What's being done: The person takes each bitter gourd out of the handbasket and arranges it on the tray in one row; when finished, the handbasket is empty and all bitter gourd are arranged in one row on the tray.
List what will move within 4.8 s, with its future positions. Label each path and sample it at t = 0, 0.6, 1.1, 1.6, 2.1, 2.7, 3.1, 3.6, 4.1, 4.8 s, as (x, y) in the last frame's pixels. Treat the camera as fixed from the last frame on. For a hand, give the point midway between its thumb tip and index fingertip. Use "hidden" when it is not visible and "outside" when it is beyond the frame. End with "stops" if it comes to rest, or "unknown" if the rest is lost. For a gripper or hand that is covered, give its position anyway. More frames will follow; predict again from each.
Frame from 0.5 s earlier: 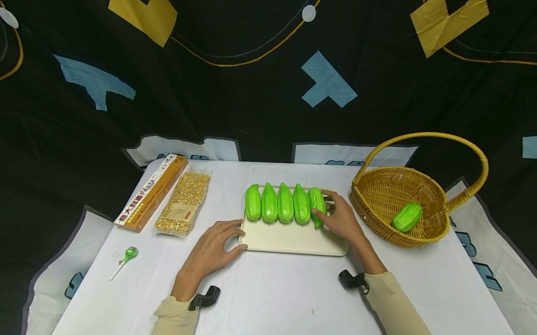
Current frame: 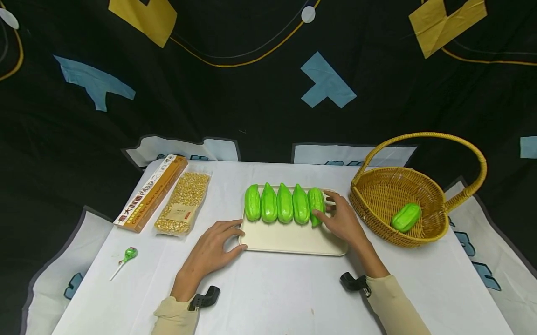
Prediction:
right hand: (313, 200) (327, 197) (344, 195) (361, 195) (378, 196) (398, 201) (402, 202) (400, 204) (397, 206) (391, 206)

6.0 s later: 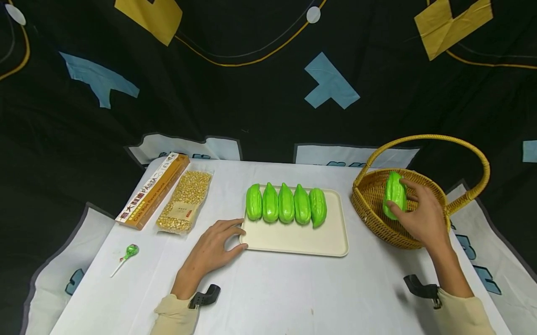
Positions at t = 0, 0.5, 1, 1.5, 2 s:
green bitter gourd: (394, 195) (383, 198) (366, 201) (353, 204) hidden
right hand: (387, 191) (376, 196) (360, 200) (347, 202) unknown

